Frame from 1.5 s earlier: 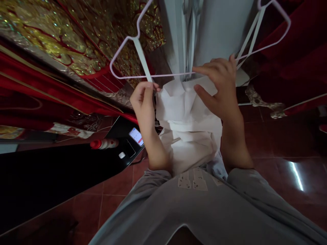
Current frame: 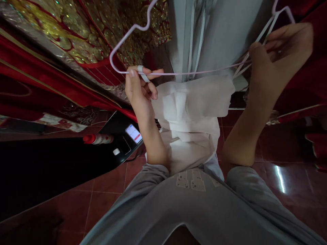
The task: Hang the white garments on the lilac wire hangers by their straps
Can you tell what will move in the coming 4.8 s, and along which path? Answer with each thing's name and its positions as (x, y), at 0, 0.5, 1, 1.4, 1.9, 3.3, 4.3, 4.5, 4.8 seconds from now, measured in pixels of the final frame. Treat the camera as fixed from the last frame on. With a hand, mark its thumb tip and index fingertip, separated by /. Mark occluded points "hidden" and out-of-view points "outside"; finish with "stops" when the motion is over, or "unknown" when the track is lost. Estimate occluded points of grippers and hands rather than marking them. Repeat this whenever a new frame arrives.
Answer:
lilac wire hanger: (207, 39) (213, 38) (216, 37) (220, 38) (215, 40) (205, 35) (207, 37) (206, 37) (210, 39)
left hand: (130, 67)/(145, 76) (129, 69)/(145, 75) (132, 69)/(147, 75) (126, 74)/(130, 68) (125, 58)/(126, 41) (111, 62)/(126, 70) (106, 50)/(127, 70) (112, 51)/(127, 70) (107, 52)/(127, 72)
right hand: (252, 56)/(265, 43) (276, 27)/outside (305, 51)/(294, 46) (224, 67)/(219, 61) (231, 64)/(219, 65) (283, 46)/(295, 31) (266, 30)/(278, 9) (253, 44)/(262, 26) (201, 83)/(198, 75)

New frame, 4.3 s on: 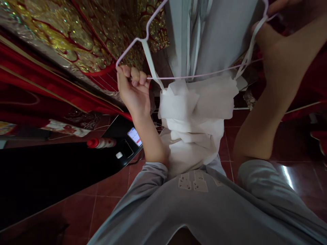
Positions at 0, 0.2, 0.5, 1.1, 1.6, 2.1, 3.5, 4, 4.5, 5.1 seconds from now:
left hand: (109, 59)/(128, 76) (114, 59)/(128, 76) (110, 60)/(129, 78) (152, 80)/(165, 86) (104, 56)/(135, 33) (114, 79)/(117, 61) (145, 68)/(150, 74) (144, 68)/(150, 75) (148, 72)/(152, 76) (122, 86)/(124, 77)
right hand: (260, 33)/(270, 13) (248, 47)/(255, 30) (200, 85)/(196, 78) (198, 86)/(193, 82) (199, 85)/(191, 81) (198, 85)/(190, 80) (275, 19)/outside unknown

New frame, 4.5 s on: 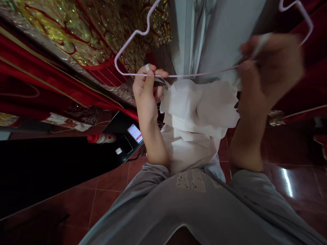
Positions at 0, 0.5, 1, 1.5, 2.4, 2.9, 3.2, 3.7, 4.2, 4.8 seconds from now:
lilac wire hanger: (212, 39) (211, 38) (199, 35) (208, 32) (198, 35) (203, 34) (204, 33) (208, 35) (221, 31) (215, 31)
white ruffled strappy garment: (195, 122) (192, 123) (182, 125) (186, 126) (192, 123) (193, 122) (193, 122) (188, 124) (188, 123) (185, 124)
left hand: (148, 67)/(152, 72) (121, 81)/(123, 72) (103, 54)/(97, 38) (82, 0)/(91, 4) (124, 63)/(139, 69) (124, 61)/(139, 69) (125, 62)/(140, 68) (129, 66)/(144, 73) (142, 68)/(156, 78) (88, 59)/(115, 34)
right hand: (245, 63)/(241, 54) (221, 77)/(212, 76) (209, 81)/(202, 82) (211, 81)/(205, 79) (280, 73)/(296, 56) (280, 44)/(295, 26) (258, 41)/(278, 4) (218, 79)/(211, 84) (237, 72)/(225, 74) (228, 71)/(227, 73)

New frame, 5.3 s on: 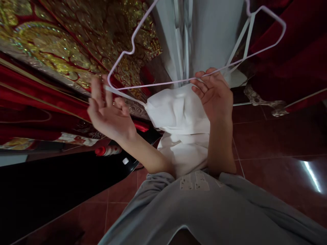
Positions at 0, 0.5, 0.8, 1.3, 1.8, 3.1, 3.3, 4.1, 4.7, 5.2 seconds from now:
lilac wire hanger: (193, 42) (188, 44) (187, 45) (186, 46) (185, 44) (183, 44) (185, 45) (185, 43) (186, 41) (190, 41)
left hand: (84, 100)/(96, 80) (141, 81)/(153, 87) (142, 81)/(154, 88) (140, 82)/(153, 89) (140, 82)/(153, 89) (140, 83)/(152, 89) (142, 85)/(153, 89) (123, 96)/(115, 86) (109, 76)/(77, 69) (128, 49)/(124, 38)
right hand: (212, 75)/(208, 75) (212, 75)/(207, 73) (248, 71)/(258, 64) (238, 72)/(236, 70) (253, 44)/(253, 8) outside/(302, 20) (286, 78)/(259, 48) (201, 70)/(198, 75) (198, 72)/(198, 76) (200, 77)/(197, 80)

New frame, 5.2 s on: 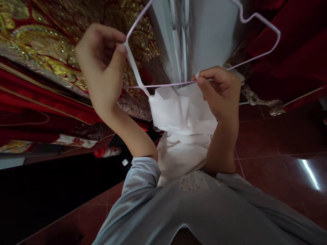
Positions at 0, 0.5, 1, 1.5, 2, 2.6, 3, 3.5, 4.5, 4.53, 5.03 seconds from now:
lilac wire hanger: (186, 44) (188, 45) (185, 48) (184, 47) (181, 47) (181, 47) (184, 47) (194, 44) (192, 46) (192, 46) (200, 46)
left hand: (125, 52)/(121, 41) (109, 72)/(107, 68) (124, 87)/(131, 88) (124, 87)/(131, 89) (124, 87)/(131, 89) (124, 87)/(131, 89) (126, 86)/(132, 90) (132, 86)/(137, 88) (132, 88)/(127, 70) (126, 86)/(120, 63) (94, 93)/(100, 82)
right hand: (197, 78)/(194, 81) (194, 82)/(191, 86) (203, 77)/(199, 77) (263, 63)/(277, 45) (240, 37)/(256, 23) (218, 78)/(232, 33) (217, 81)/(226, 65) (229, 67)/(210, 67) (225, 66)/(210, 80) (225, 66)/(210, 80) (222, 67)/(209, 81)

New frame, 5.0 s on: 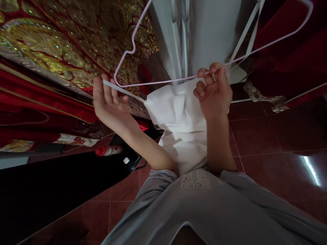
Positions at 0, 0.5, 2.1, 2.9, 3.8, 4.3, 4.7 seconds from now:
lilac wire hanger: (202, 38) (187, 42) (183, 44) (185, 43) (192, 42) (190, 42) (185, 43)
left hand: (91, 90)/(97, 78) (144, 78)/(150, 83) (142, 76)/(148, 84) (125, 104)/(96, 90) (120, 58)/(91, 31) (117, 32)/(104, 41) (111, 64)/(101, 49)
right hand: (226, 61)/(211, 76) (218, 64)/(204, 73) (265, 58)/(257, 43) (214, 62)/(201, 77) (212, 64)/(202, 77) (211, 66)/(201, 78) (203, 67)/(195, 80)

